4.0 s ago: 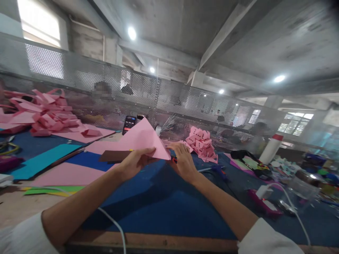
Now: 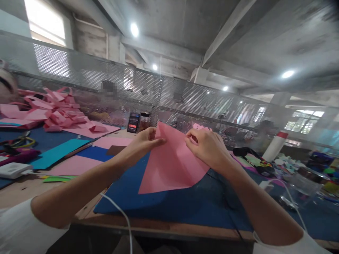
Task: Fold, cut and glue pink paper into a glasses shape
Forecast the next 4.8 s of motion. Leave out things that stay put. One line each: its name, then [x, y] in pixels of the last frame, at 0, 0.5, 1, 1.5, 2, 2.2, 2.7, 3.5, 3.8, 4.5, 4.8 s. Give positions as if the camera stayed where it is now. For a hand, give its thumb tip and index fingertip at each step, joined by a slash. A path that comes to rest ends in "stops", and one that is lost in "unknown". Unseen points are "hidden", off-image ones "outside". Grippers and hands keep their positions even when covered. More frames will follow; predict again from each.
creased pink paper sheet: [173, 162] [176, 177] [175, 181] [172, 183] [162, 188] [163, 194] [167, 198] stops
left hand: [169, 138]/[167, 135] [172, 145]/[170, 147] [175, 139]/[170, 144] [174, 136]/[170, 143] [167, 141]/[164, 146] [164, 154]/[163, 151] [161, 173]/[164, 173] [164, 173]/[166, 170] [164, 173]/[165, 170] [162, 174]/[168, 169] [162, 173]/[167, 168]
right hand: [189, 139]/[187, 141] [179, 138]/[179, 140] [176, 133]/[174, 138] [174, 134]/[172, 139] [176, 147]/[177, 153] [175, 156]/[177, 163] [173, 163]/[176, 169] [173, 165]/[175, 170] stops

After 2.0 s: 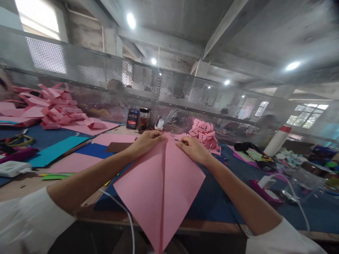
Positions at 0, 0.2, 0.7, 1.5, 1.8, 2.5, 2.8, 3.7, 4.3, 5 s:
creased pink paper sheet: [163, 185] [164, 189] [168, 193] stops
left hand: [167, 136]/[164, 143] [164, 150]/[163, 147] [162, 169]/[165, 169] [165, 169]/[167, 166] [164, 169]/[166, 166] [163, 170]/[168, 165] stops
right hand: [176, 143]/[177, 149] [176, 153]/[177, 159] [174, 159]/[177, 164] stops

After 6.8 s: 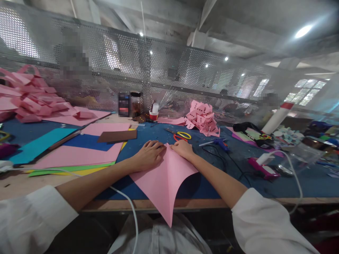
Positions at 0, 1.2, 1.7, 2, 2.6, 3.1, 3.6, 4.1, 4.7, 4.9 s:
creased pink paper sheet: [167, 178] [167, 178] [167, 178] [167, 178] [168, 177] [168, 176] [168, 176] [168, 175] [167, 171] [167, 167]
left hand: [159, 155]/[167, 148] [160, 155]/[167, 148] [160, 155]/[167, 148] [160, 155]/[166, 148] [162, 155]/[167, 151] [162, 157]/[167, 151] [162, 157]/[167, 151] [162, 157]/[167, 150] [159, 148]/[159, 137] [159, 147]/[156, 135]
right hand: [169, 145]/[173, 151] [168, 145]/[171, 148] [168, 145]/[171, 149] [168, 144]/[171, 149] [170, 145]/[174, 150] [170, 145]/[173, 149] [171, 146]/[173, 150] [170, 145]/[173, 150] [172, 138]/[175, 144] [173, 135]/[176, 141]

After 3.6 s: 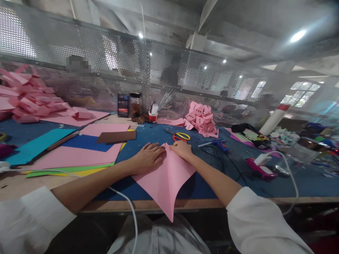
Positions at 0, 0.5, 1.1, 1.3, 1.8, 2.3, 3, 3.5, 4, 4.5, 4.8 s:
creased pink paper sheet: [167, 176] [167, 176] [167, 171] [166, 168] [166, 154] [169, 133] [165, 125] [164, 131] [175, 129] [174, 138] [171, 131]
left hand: [162, 158]/[167, 151] [162, 158]/[166, 151] [158, 148]/[158, 137] [158, 148]/[156, 136] [151, 135]/[151, 130] [161, 150]/[164, 144] [144, 131]/[145, 130] [147, 136]/[152, 135] [148, 130]/[150, 141] [154, 133]/[168, 149] [154, 135]/[160, 135]
right hand: [170, 146]/[172, 151] [169, 146]/[172, 150] [171, 139]/[174, 144] [172, 136]/[175, 142] [177, 132]/[177, 135] [191, 118]/[190, 123] [174, 127]/[176, 127] [182, 122]/[174, 124] [190, 123]/[189, 122] [188, 124]/[180, 121] [188, 124]/[180, 121]

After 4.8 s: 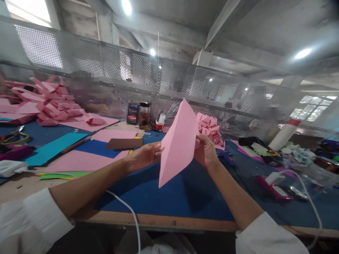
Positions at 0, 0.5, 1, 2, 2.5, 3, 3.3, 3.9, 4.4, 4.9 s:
creased pink paper sheet: [179, 143] [172, 138] [169, 140] [153, 134] [146, 127] [157, 132] [159, 133] [156, 129] [136, 121] [136, 120]
red and yellow scissors: hidden hidden hidden hidden [196, 141] [182, 153] [184, 153] [180, 158] [170, 168] [171, 168]
left hand: [162, 145]/[167, 145] [160, 146]/[166, 145] [163, 152]/[167, 148] [159, 142]/[159, 137] [154, 136]/[153, 137] [160, 145]/[163, 139] [163, 149]/[168, 146] [158, 142]/[161, 139] [149, 131]/[148, 133] [149, 131]/[148, 134]
right hand: [196, 136]/[188, 133] [189, 140]/[187, 141] [187, 141]/[184, 143] unknown

